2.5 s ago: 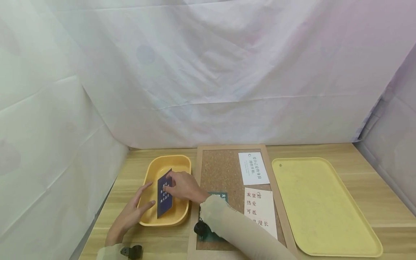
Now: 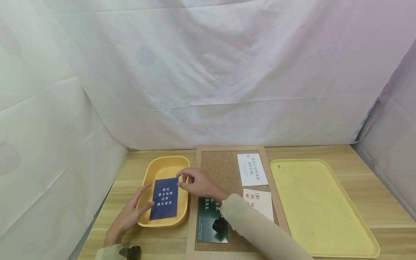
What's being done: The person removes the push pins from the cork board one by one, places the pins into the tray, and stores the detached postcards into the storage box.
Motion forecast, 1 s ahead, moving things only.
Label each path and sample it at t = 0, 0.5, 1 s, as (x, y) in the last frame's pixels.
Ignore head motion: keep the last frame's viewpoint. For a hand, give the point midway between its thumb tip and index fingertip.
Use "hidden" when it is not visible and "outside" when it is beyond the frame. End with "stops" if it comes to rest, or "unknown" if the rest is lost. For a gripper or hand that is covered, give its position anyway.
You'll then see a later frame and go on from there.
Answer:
right hand: (176, 183) (186, 180) (194, 178)

